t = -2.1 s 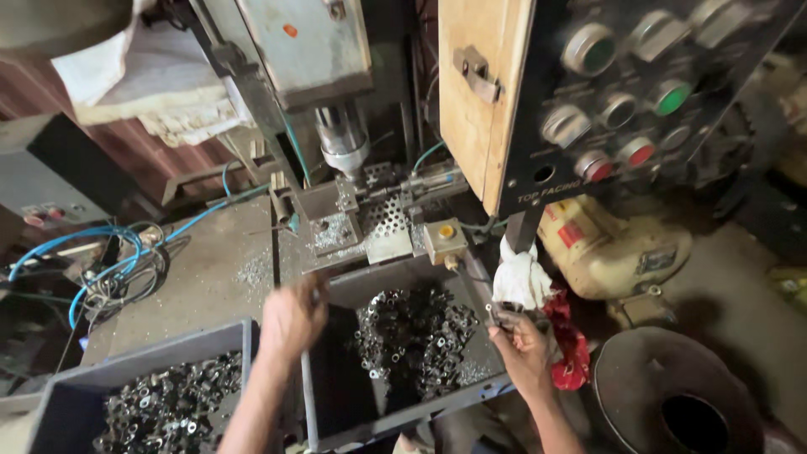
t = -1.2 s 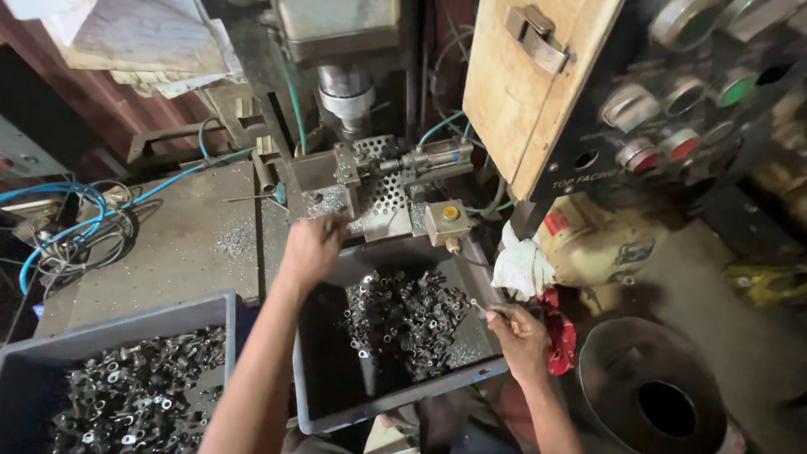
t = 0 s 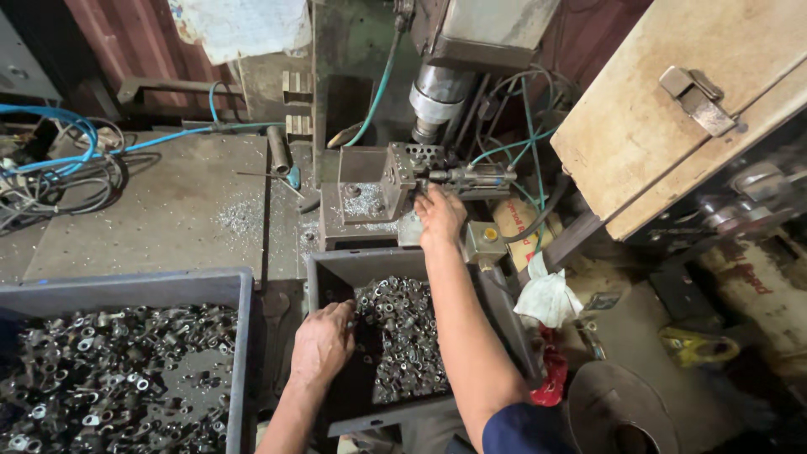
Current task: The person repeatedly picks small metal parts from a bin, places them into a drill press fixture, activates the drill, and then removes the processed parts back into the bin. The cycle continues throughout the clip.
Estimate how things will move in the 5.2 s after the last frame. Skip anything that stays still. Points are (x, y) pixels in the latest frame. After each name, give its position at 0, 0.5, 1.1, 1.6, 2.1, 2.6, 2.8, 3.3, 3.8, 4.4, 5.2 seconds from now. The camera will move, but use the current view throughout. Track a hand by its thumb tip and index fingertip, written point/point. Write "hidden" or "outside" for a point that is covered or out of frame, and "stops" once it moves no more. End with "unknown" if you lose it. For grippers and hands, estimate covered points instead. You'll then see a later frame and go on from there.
thin screwdriver with teal handle: (356, 304) (354, 304) (354, 282) (137, 325) (103, 350) (95, 349) (92, 352) (93, 354) (192, 340) (322, 322) (358, 225)
small metal eyelet part: hidden hidden hidden hidden hidden hidden hidden hidden hidden (360, 344) (467, 327)
left hand: (348, 328)/(351, 304) (343, 327)/(349, 303) (341, 308)/(346, 288) (141, 336)/(142, 332) (112, 375)/(112, 385) (111, 370)/(106, 376) (114, 365)/(106, 369) (120, 366)/(110, 364) (144, 373)/(129, 366) (335, 351)/(330, 339) (368, 227)/(364, 216)
right hand: (431, 183)/(433, 183) (421, 185)/(422, 179) (464, 238)/(480, 216) (480, 337)/(495, 317) (483, 336)/(490, 321) (481, 338)/(488, 324) (479, 339)/(487, 326) (480, 338)/(487, 324) (477, 337)/(484, 324) (381, 354)/(371, 332) (459, 336)/(463, 322)

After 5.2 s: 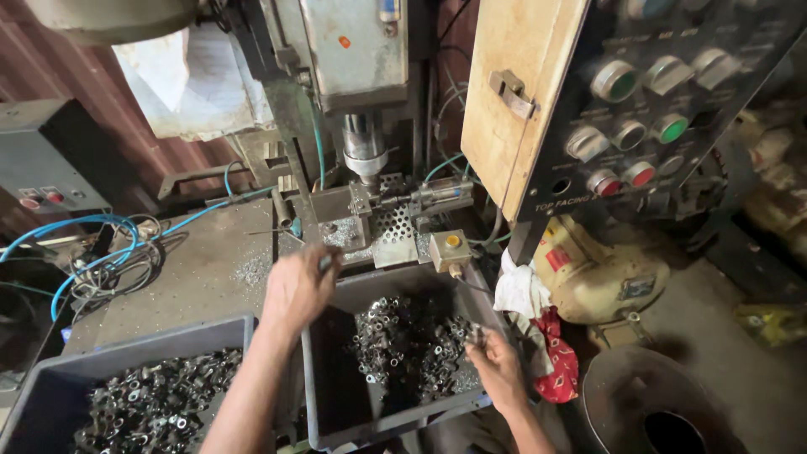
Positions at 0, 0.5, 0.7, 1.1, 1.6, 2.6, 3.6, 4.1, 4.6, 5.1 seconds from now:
thin screwdriver with teal handle: (330, 259) (364, 213) (372, 208) (371, 227) (369, 213) (332, 314) (352, 334) (331, 310) (324, 312) (325, 306)
small metal eyelet part: (475, 337) (456, 345) (449, 351) (452, 350) (451, 351) (460, 346) (406, 225) hidden hidden hidden
left hand: (338, 259)/(336, 250) (349, 217)/(346, 219) (353, 218)/(351, 225) (376, 229)/(375, 227) (360, 215)/(358, 214) (340, 314)/(339, 310) (350, 339)/(352, 324) (334, 342)/(335, 319) (333, 348)/(331, 323) (333, 337)/(331, 319)
right hand: (469, 347)/(471, 333) (462, 360)/(462, 345) (459, 363)/(460, 353) (462, 359)/(461, 352) (462, 361)/(462, 352) (461, 347)/(457, 341) (399, 230)/(403, 223) (424, 312)/(422, 301) (418, 324)/(427, 310) (416, 319)/(415, 310)

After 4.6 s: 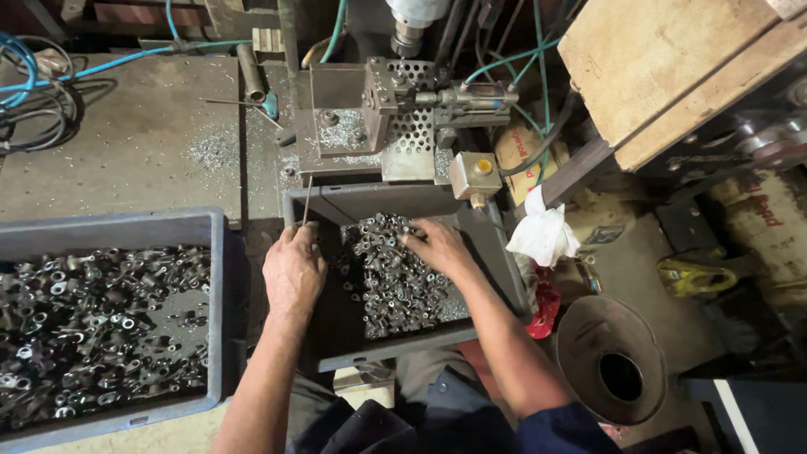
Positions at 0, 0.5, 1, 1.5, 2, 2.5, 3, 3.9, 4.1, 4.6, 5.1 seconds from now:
small metal eyelet part: (406, 236) (412, 232) (433, 219) (412, 207) (416, 123) (409, 108) (410, 101) (406, 97) (406, 100) (408, 101) (404, 95)
right hand: (405, 239)/(414, 225) (405, 235)/(405, 224) (434, 217)/(427, 208) (408, 219)/(408, 204) (415, 124)/(416, 122) (416, 113)/(417, 122) (417, 103)/(420, 112) (409, 97)/(409, 98) (410, 101)/(412, 100) (416, 100)/(417, 99) (420, 135)/(423, 118)

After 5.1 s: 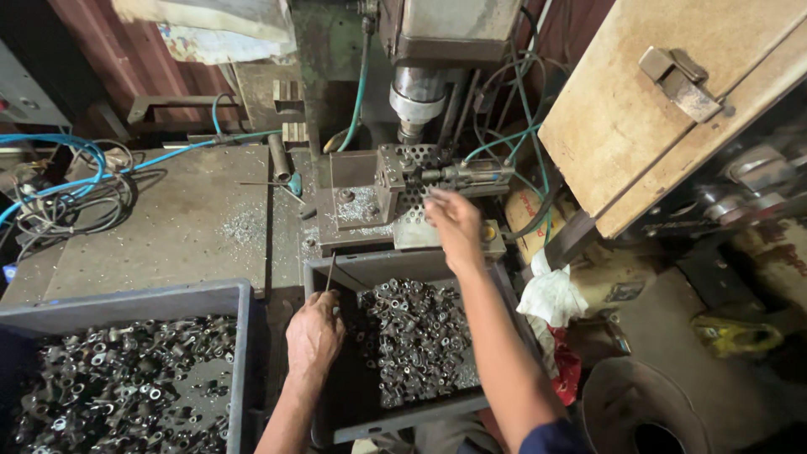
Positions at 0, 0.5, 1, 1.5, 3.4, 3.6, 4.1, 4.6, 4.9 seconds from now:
thin screwdriver with teal handle: (329, 277) (326, 274) (319, 273) (306, 283) hidden (245, 322) (389, 335) (370, 233) (378, 191)
small metal eyelet part: hidden hidden hidden hidden hidden (312, 361) (427, 401) (476, 339) (469, 342)
left hand: (334, 313)/(335, 294) (330, 312)/(332, 296) (324, 307)/(324, 296) (309, 316)/(310, 300) unknown
right hand: (429, 205)/(431, 190) (478, 241)/(485, 227) (462, 255)/(479, 238) (446, 356)/(453, 337) (448, 351)/(456, 337) (428, 352)/(427, 337) (420, 380)/(409, 371) (462, 346)/(461, 331) (458, 358)/(457, 348)

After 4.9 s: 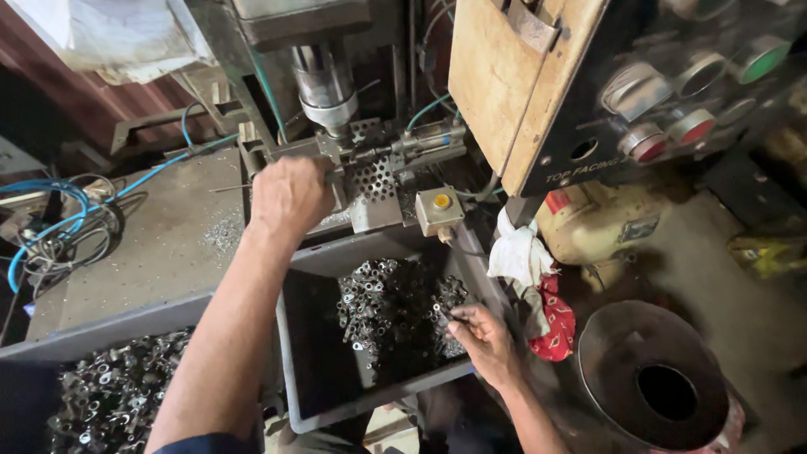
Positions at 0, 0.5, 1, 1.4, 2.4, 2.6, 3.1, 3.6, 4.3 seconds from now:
thin screwdriver with teal handle: (333, 175) (327, 166) (329, 309) (337, 313) (337, 306) (336, 299) (314, 280) (166, 345) (171, 371)
small metal eyelet part: (444, 313) (438, 318) (384, 219) (371, 161) (348, 155) stops
left hand: (319, 183)/(326, 174) (330, 182)/(330, 177) (327, 314)/(329, 298) (337, 322)/(335, 297) (334, 316)/(334, 292) (333, 311)/(333, 288) (311, 303)/(314, 283) (173, 352)/(180, 353) (184, 384)/(193, 396)
right hand: (452, 326)/(451, 316) (454, 325)/(452, 319) (410, 216)/(406, 211) (389, 155)/(392, 154) (445, 203)/(452, 179) (444, 205)/(452, 178) (468, 289)/(483, 256) (462, 294)/(469, 270) (464, 306)/(471, 284)

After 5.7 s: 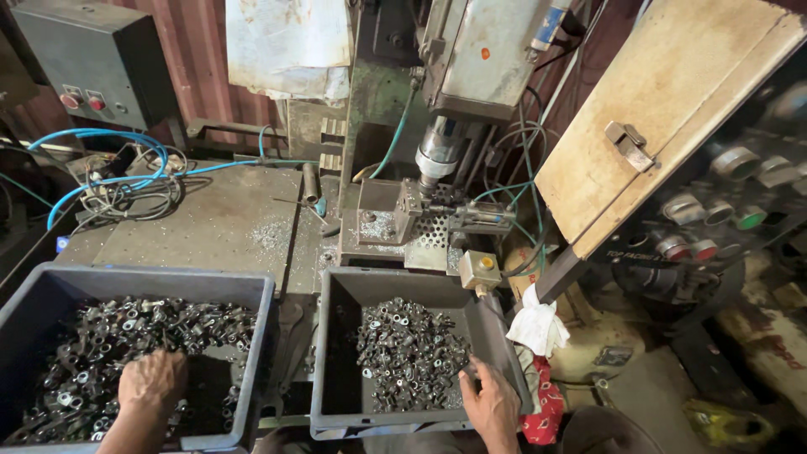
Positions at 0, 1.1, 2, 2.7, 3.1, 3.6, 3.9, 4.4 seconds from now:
thin screwdriver with teal handle: (165, 343) (389, 350) (397, 206) (388, 219) (386, 201) (396, 209) (388, 212) (361, 211)
small metal eyelet part: hidden (411, 367) (455, 369) (451, 378) (454, 374) (440, 376) stops
left hand: (180, 357)/(172, 375) (409, 359)/(414, 366) (381, 208)/(378, 208) (375, 221)/(370, 223) (379, 208)/(371, 207) (382, 210)/(378, 213) (373, 214)/(371, 217) (370, 219)/(369, 215)
right hand: (463, 375)/(474, 357) (413, 382)/(420, 356) (452, 380)/(459, 361) (445, 384)/(451, 370) (451, 381)/(456, 367) (446, 384)/(451, 378) stops

